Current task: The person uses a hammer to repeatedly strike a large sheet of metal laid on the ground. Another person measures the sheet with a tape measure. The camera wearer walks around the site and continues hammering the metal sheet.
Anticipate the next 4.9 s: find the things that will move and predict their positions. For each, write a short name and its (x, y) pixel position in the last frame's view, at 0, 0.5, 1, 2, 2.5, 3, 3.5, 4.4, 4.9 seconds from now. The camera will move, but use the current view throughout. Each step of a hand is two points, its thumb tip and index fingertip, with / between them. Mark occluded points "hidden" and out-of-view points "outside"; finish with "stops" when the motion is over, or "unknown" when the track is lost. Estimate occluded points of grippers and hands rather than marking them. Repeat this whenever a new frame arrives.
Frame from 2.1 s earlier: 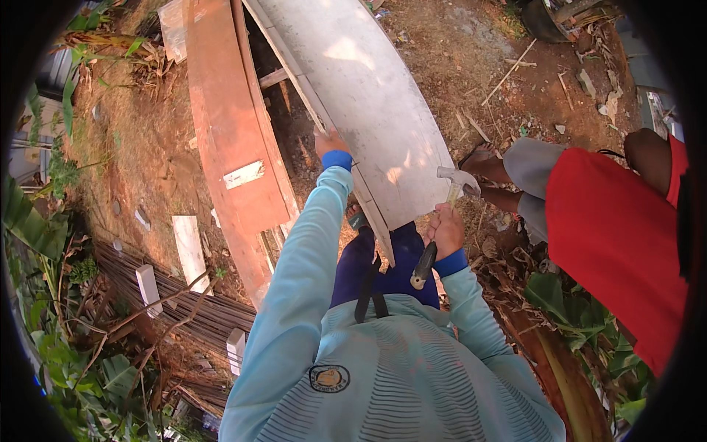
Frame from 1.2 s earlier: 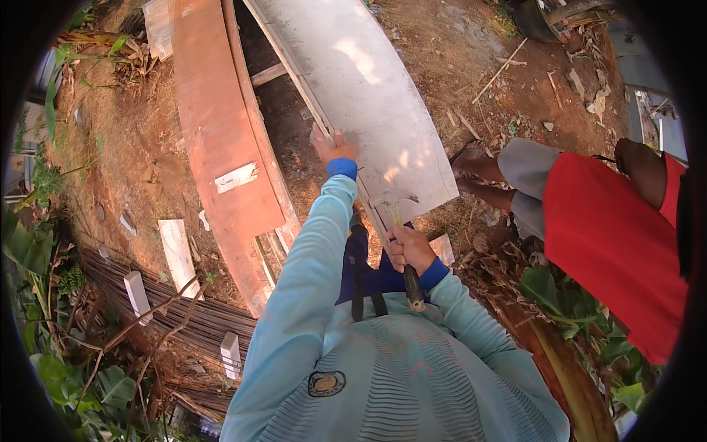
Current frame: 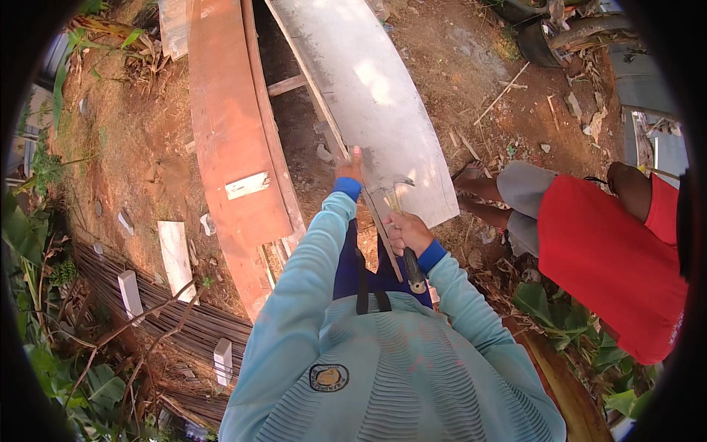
claw hammer: (401, 224) (411, 222) (428, 215) (367, 130) (392, 120) (375, 128) (345, 114) (314, 62) (332, 59)
long white L-shaped panel: (365, 99) (367, 99) (355, 89) (335, 44) (328, 48) (325, 40) (324, 38) (318, 20) (312, 16)
left hand: (360, 149)/(338, 145) (354, 166)/(345, 159) (334, 171)/(332, 171) (301, 70)/(293, 73) (309, 78)/(302, 82) (316, 78)/(309, 81) (314, 80)/(306, 82) (289, 16)/(271, 21) (288, 19)/(270, 23)
right hand: (403, 208)/(397, 217) (406, 210)/(399, 219) (426, 200)/(418, 208) (370, 119)/(359, 124) (386, 112)/(373, 116) (361, 116)/(351, 124) (350, 104)/(341, 115) (322, 49)/(312, 59) (331, 50)/(324, 58)

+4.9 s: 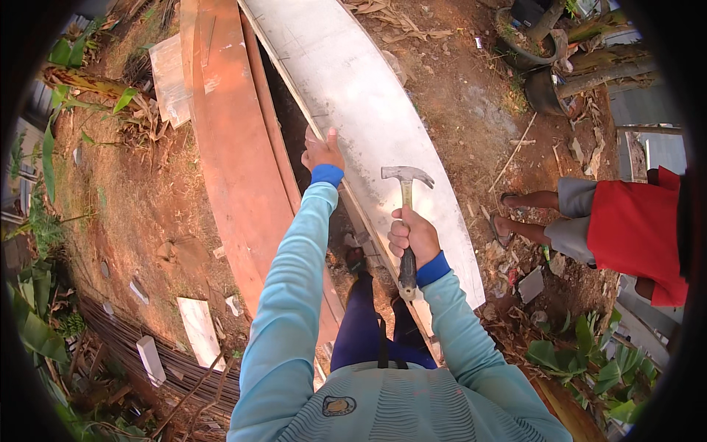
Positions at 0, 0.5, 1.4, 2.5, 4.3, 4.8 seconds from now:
claw hammer: (407, 219) (438, 168) (355, 143) (476, 312) (376, 397) (373, 393)
long white L-shaped panel: (359, 122) (354, 115) (337, 97) (367, 135) (360, 394) (360, 394)
left hand: (334, 129)/(307, 126) (358, 184)/(321, 176) (377, 200)/(353, 189) (373, 193)/(347, 184) (355, 418)/(356, 411) (346, 410)/(350, 408)
right hand: (405, 207)/(397, 215) (435, 154)/(422, 155) (362, 130)/(354, 138) (469, 304)/(470, 309) (372, 400)/(378, 399) (364, 392)/(369, 393)

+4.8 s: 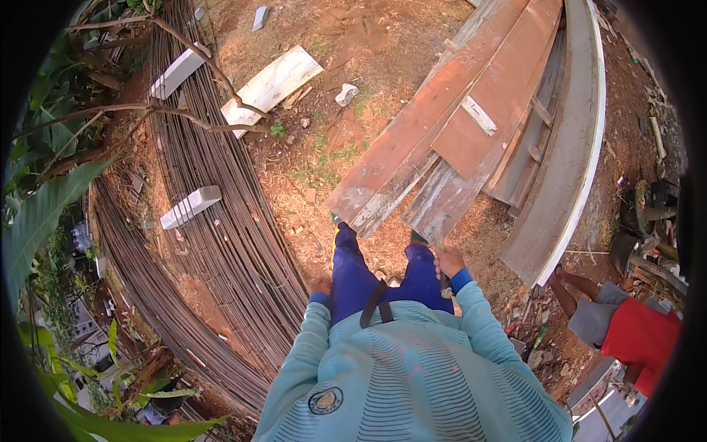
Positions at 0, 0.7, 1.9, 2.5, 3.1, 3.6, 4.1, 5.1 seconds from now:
claw hammer: (442, 259) (380, 248) (366, 216) (385, 182) (469, 50) (454, 26) (463, 17) outside
long white L-shaped panel: (577, 144) (577, 144) (577, 144) (577, 144) (577, 144) (577, 144) (577, 144) (594, 50)
left hand: (327, 274)/(331, 277) (283, 201)/(287, 202) (261, 122)/(262, 127) (305, 63)/(306, 68) outside outside outside (581, 27)/(576, 26)
right hand: (437, 248)/(435, 255) (371, 245)/(369, 251) (348, 215)/(343, 217) (366, 177)/(369, 182) (460, 45)/(453, 49) (444, 20)/(439, 16) (456, 9)/(451, 7) outside

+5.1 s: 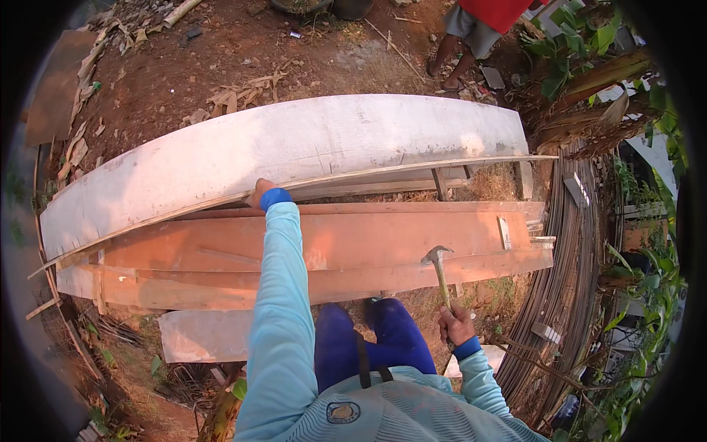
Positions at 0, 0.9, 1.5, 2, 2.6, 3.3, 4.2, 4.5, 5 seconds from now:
claw hammer: (445, 293) (461, 205) (433, 213) (441, 194) (419, 225) (388, 193) (336, 230) (267, 205) (353, 228)
long white L-shaped panel: (293, 144) (282, 167) (289, 169) (280, 177) (277, 175) (266, 178) (252, 182) (238, 187) (249, 177)
left hand: (259, 180)/(254, 190) (264, 217)/(270, 225) (268, 221)/(272, 226) (271, 225)/(274, 230) (271, 222)/(276, 230) (281, 232)/(277, 234) (280, 233)/(287, 235) (225, 254)/(233, 250) (226, 247)/(234, 245)
right hand: (443, 308)/(441, 312) (454, 224)/(446, 228) (441, 214)/(439, 224) (445, 201)/(440, 208) (426, 230)/(425, 239) (391, 213)/(387, 219) (340, 240)/(344, 249) (275, 217)/(280, 222) (356, 241)/(359, 248)

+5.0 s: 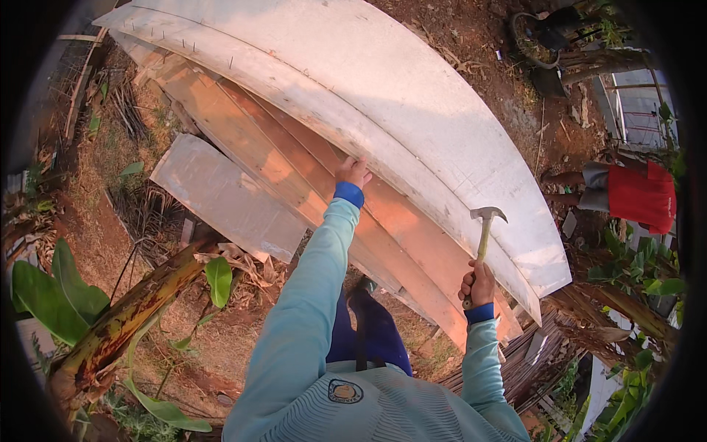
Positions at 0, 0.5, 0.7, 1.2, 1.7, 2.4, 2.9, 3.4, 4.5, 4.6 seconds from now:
claw hammer: (482, 251) (462, 272) (444, 287) (408, 286) (364, 278) (252, 90) (227, 59) (248, 51) (213, 5) (208, 39)
long white L-shaped panel: (387, 110) (341, 48) stops
left hand: (363, 156)/(362, 158) (337, 237)/(334, 230) (302, 306)/(300, 302) (275, 301)/(281, 301) (190, 315)/(193, 313) (181, 285)/(181, 277) (163, 280)/(166, 275) (171, 249)/(174, 244) (167, 278)/(169, 275) (175, 276)/(177, 275)
right hand: (477, 261)/(470, 265) (458, 279)/(452, 284) (437, 297)/(437, 299) (407, 301)/(408, 300) (364, 290)/(368, 294) (253, 120)/(259, 123) (229, 69)/(233, 76) (248, 58)/(250, 67) (205, 27)/(206, 36) (203, 53)/(208, 62)

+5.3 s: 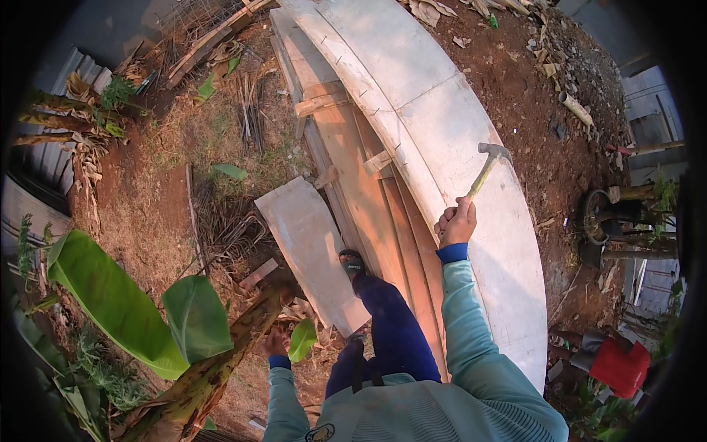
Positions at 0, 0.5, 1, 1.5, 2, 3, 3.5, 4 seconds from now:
claw hammer: (474, 188) (457, 180) (420, 194) (435, 159) (440, 154) (443, 155) (443, 169) (434, 194)
left hand: (275, 331)/(278, 329) (287, 328)/(287, 327) (291, 329)/(291, 327) (292, 325)/(296, 321) (296, 321)/(300, 318) (312, 297)/(310, 291) (283, 319)/(287, 314) (249, 334)/(239, 325)
right hand: (464, 198)/(453, 202) (438, 201)/(435, 204) (426, 199)/(423, 209) (437, 164)/(433, 177) (447, 159)/(444, 173) (450, 165)/(445, 182) (443, 182)/(439, 199) (439, 208)/(439, 223)

